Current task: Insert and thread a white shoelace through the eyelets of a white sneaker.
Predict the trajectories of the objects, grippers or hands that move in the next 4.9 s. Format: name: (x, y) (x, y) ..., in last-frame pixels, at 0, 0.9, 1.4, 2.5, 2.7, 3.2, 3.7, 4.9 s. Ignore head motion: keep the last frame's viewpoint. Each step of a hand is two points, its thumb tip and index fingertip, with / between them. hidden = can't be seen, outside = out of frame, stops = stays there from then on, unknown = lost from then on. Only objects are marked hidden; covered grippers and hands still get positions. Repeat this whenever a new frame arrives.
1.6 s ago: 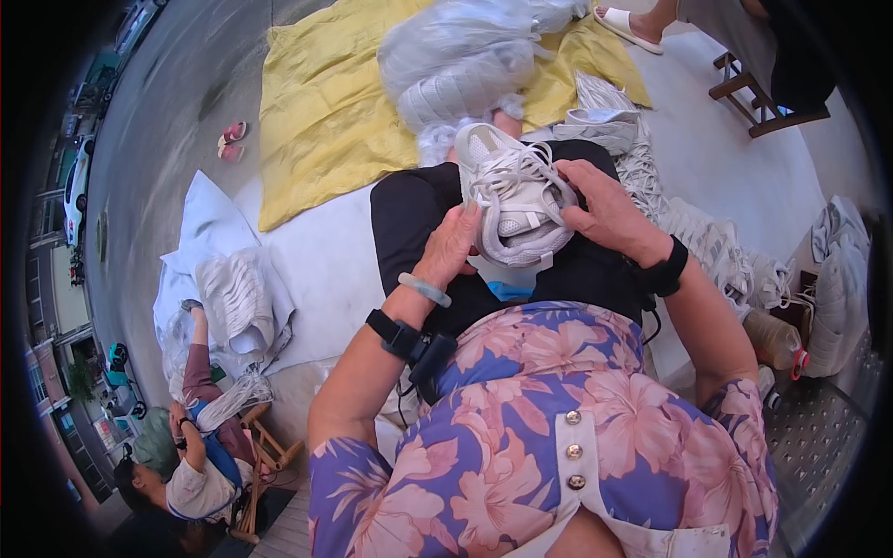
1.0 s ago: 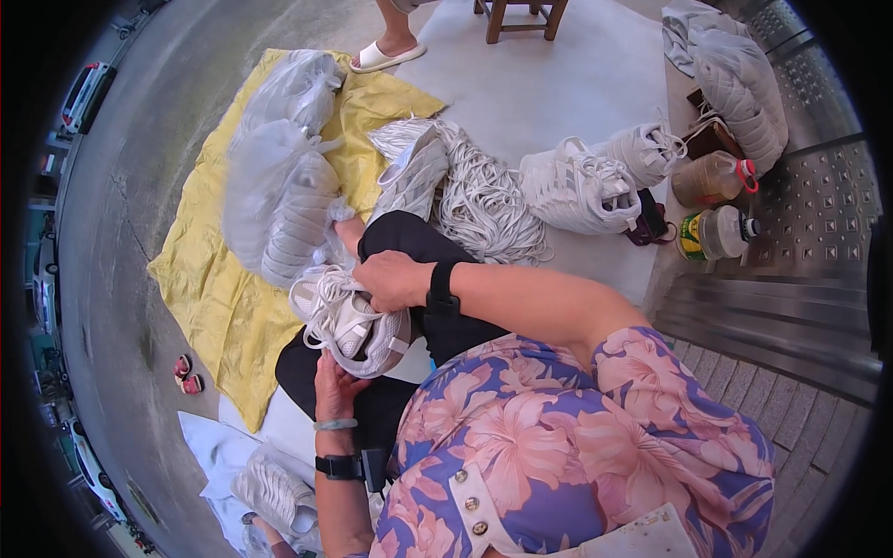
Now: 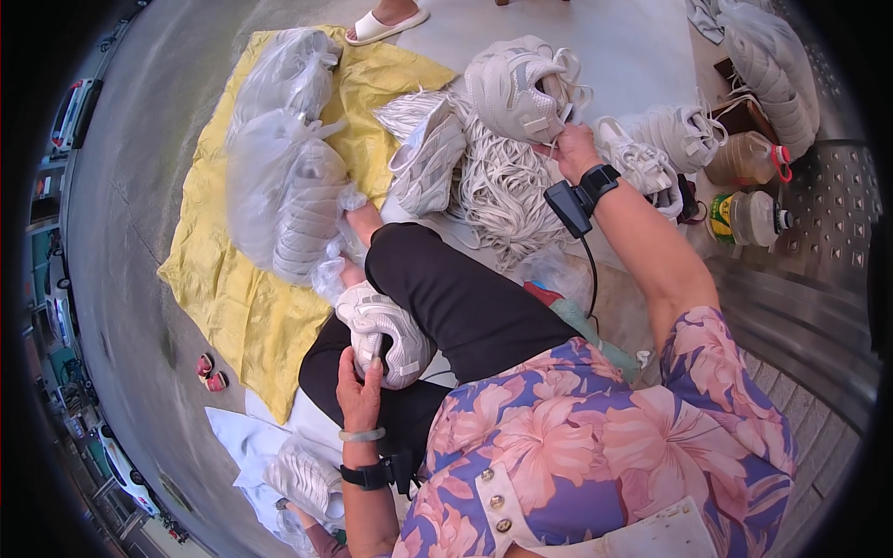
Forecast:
laced white sneaker upper: (523, 91) (480, 174) (503, 177) (640, 244) (635, 248) (622, 245) (623, 245) (637, 250)
white sneaker uppers with grey stripes: (384, 332) (377, 345) (375, 345) (369, 344) (363, 345) (353, 349) stops
left hand: (378, 363)/(357, 346) (365, 373)/(347, 340) (362, 373)/(344, 340) (352, 369)/(342, 341) (345, 367)/(336, 339) (335, 368)/(327, 341) (338, 369)/(330, 343) (339, 359)/(331, 338)
right hand: (545, 121)/(539, 114) (492, 199)/(495, 196) (509, 211)/(508, 203) (632, 266)/(636, 266) (622, 273)/(630, 267) (616, 269)/(622, 269) (621, 268)/(625, 267) (628, 279)/(628, 282)

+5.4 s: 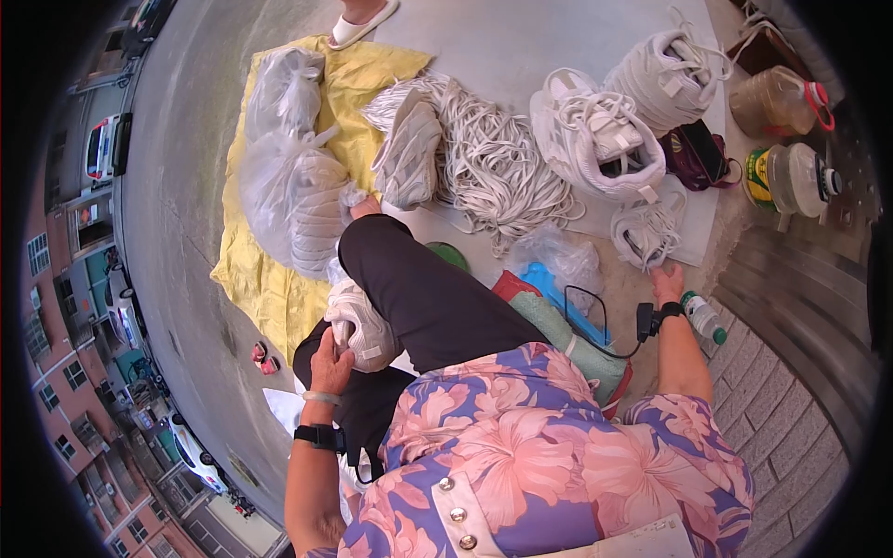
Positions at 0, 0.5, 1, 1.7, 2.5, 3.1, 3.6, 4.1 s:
white sneaker uppers with grey stripes: (361, 324) (349, 335) (335, 332) (342, 331) (253, 411) (267, 399) (297, 367) (322, 370)
stack of nested white sneaker uppers: (409, 151) (409, 151) (409, 151) (392, 178) (287, 344) (323, 374) (347, 392) hidden
left hand: (348, 353)/(338, 330) (358, 370)/(333, 345) (360, 383)/(331, 348) (357, 393)/(334, 353) (341, 410)/(234, 376) (243, 406)/(247, 365) (286, 396)/(286, 362) (314, 398)/(328, 364)
right hand: (654, 268)/(671, 261) (568, 187)/(570, 193) (427, 182)/(405, 154) (408, 177)/(394, 168) (330, 368)/(296, 361) (286, 276)/(279, 245) (282, 354)/(303, 350) (304, 324)/(326, 325)

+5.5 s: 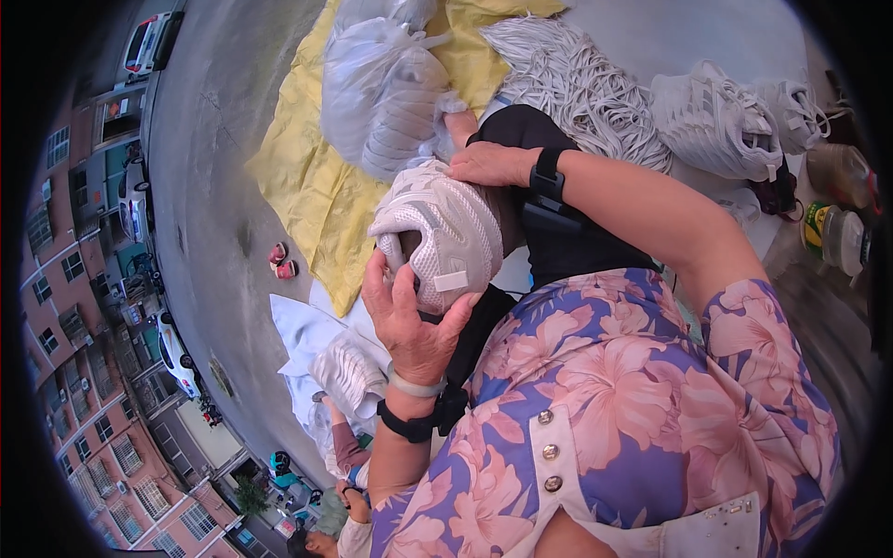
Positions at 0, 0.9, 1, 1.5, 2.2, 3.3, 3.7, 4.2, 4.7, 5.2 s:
white sneaker uppers with grey stripes: (435, 230) (440, 239) (441, 239) (416, 232) (439, 228) (445, 227) (444, 209) (466, 223) (481, 213) (481, 214)
stack of nested white sneaker uppers: (491, 230) (497, 239) (498, 239) (479, 233) (487, 237) (451, 299) (450, 277) (480, 297) (502, 292) hidden
left hand: (467, 293)/(411, 265) (471, 313)/(437, 275) (475, 312)/(440, 275) (425, 299)/(403, 259) (434, 291)/(418, 228) (429, 261)/(391, 238) (400, 236)/(413, 218) (469, 259)/(445, 237) (489, 265)/(455, 238) (500, 274)/(449, 218)
right hand: (444, 176)/(454, 178) (460, 191)/(453, 191) (460, 192)/(453, 191) (452, 173)/(457, 181) (467, 185)/(474, 187) (441, 200)/(435, 173) (413, 181)/(429, 165) (474, 215)/(462, 195) (509, 226)/(491, 182) (523, 234)/(505, 185)

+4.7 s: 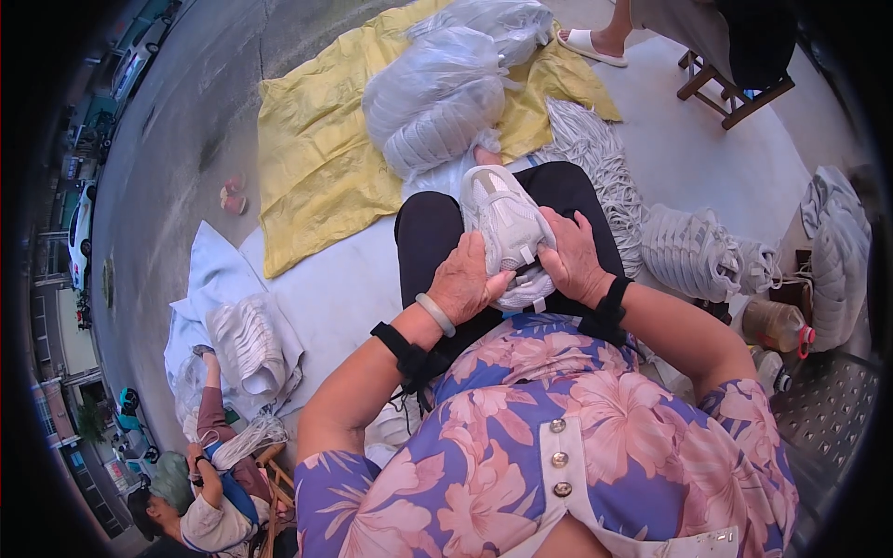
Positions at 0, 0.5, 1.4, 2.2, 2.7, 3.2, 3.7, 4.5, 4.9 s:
white sneaker uppers with grey stripes: (508, 234) (512, 234) (492, 244) (482, 251) (487, 241) (506, 234) stops
white shoelace: hidden hidden hidden hidden (591, 241) (606, 207) (628, 165) (522, 205) (533, 208)
left hand: (507, 278)/(484, 242) (529, 286)/(520, 218) (515, 281)/(517, 244) (520, 306)/(501, 265) (528, 293)/(510, 250) (533, 260)/(528, 196) (474, 254)/(482, 249) (477, 228)/(474, 232) (466, 240)/(465, 242)
right hand: (540, 253)/(539, 213) (544, 266)/(548, 222) (603, 251)/(602, 251) (589, 259)/(591, 259) (595, 237)/(594, 241) (583, 247)/(581, 243) (740, 130)/(734, 141) (562, 179)/(567, 186) (599, 173)/(613, 175)

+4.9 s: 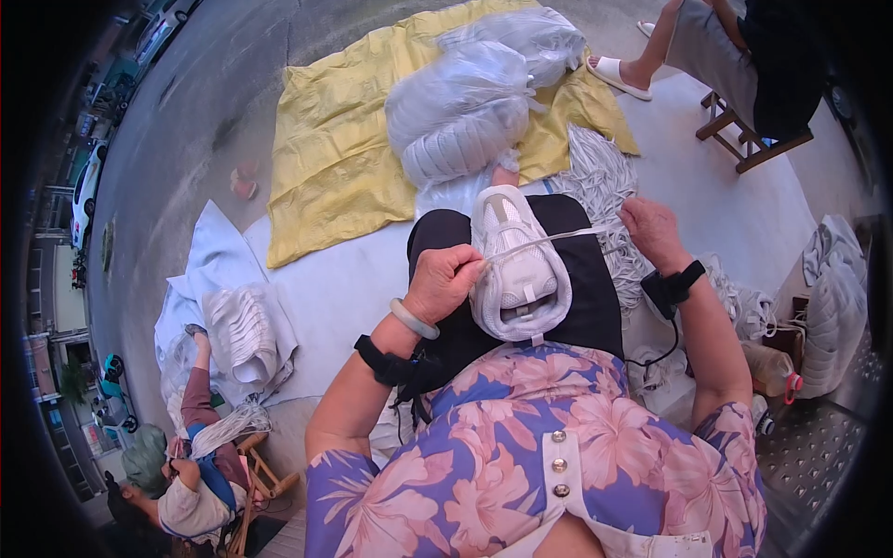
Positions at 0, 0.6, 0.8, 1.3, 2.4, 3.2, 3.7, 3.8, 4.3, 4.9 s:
white sneaker uppers with grey stripes: (518, 265) (513, 260) (513, 247) (514, 244) (484, 240) (491, 244) stops
white shoelace: (550, 239) (530, 256) (533, 233) (535, 223) (507, 230) (508, 238) (520, 240) (524, 233) (504, 231) (486, 220)
left hand: (482, 264)/(480, 265) (507, 280)/(503, 278) (511, 262)/(505, 263) (510, 244)/(502, 247) (480, 259)/(474, 262) (477, 257)/(477, 252) (485, 248)/(486, 244) (481, 241)/(480, 238) (505, 245)/(502, 240) (479, 233)/(467, 226)
right hand: (616, 211)/(629, 214) (535, 302)/(559, 261) (545, 273)/(562, 246) (546, 261)/(558, 240) (525, 265)/(541, 253) (540, 282)/(551, 265) (546, 283)/(557, 280) (569, 257)/(578, 262) (499, 245)/(488, 233) (511, 218)/(509, 218)

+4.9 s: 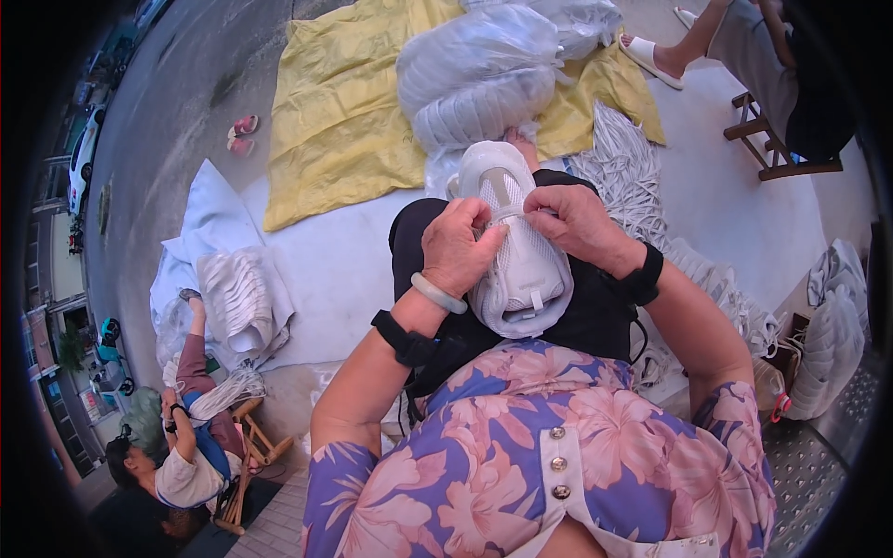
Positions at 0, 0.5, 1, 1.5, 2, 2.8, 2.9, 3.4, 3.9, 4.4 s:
white shoelace: (508, 213) (515, 212) (521, 214) (516, 219) (520, 218) (523, 216) (525, 214) (505, 220) (525, 218) (520, 220)
left hand: (499, 227)/(486, 218) (510, 229)/(494, 220) (515, 230)/(501, 220) (516, 233)/(502, 221) (518, 235)/(513, 217) (512, 227)/(506, 224) (508, 222)/(501, 222) (388, 257)/(383, 246) (440, 236)/(439, 238) (177, 244)/(178, 238)
right hand: (537, 216)/(534, 213) (535, 210)/(540, 210) (544, 207)/(549, 212) (537, 217)/(541, 220) (534, 213)/(531, 196) (542, 220)/(537, 212) (548, 222)/(540, 212) (574, 222)/(569, 209) (618, 207)/(618, 197) (767, 204)/(769, 199)

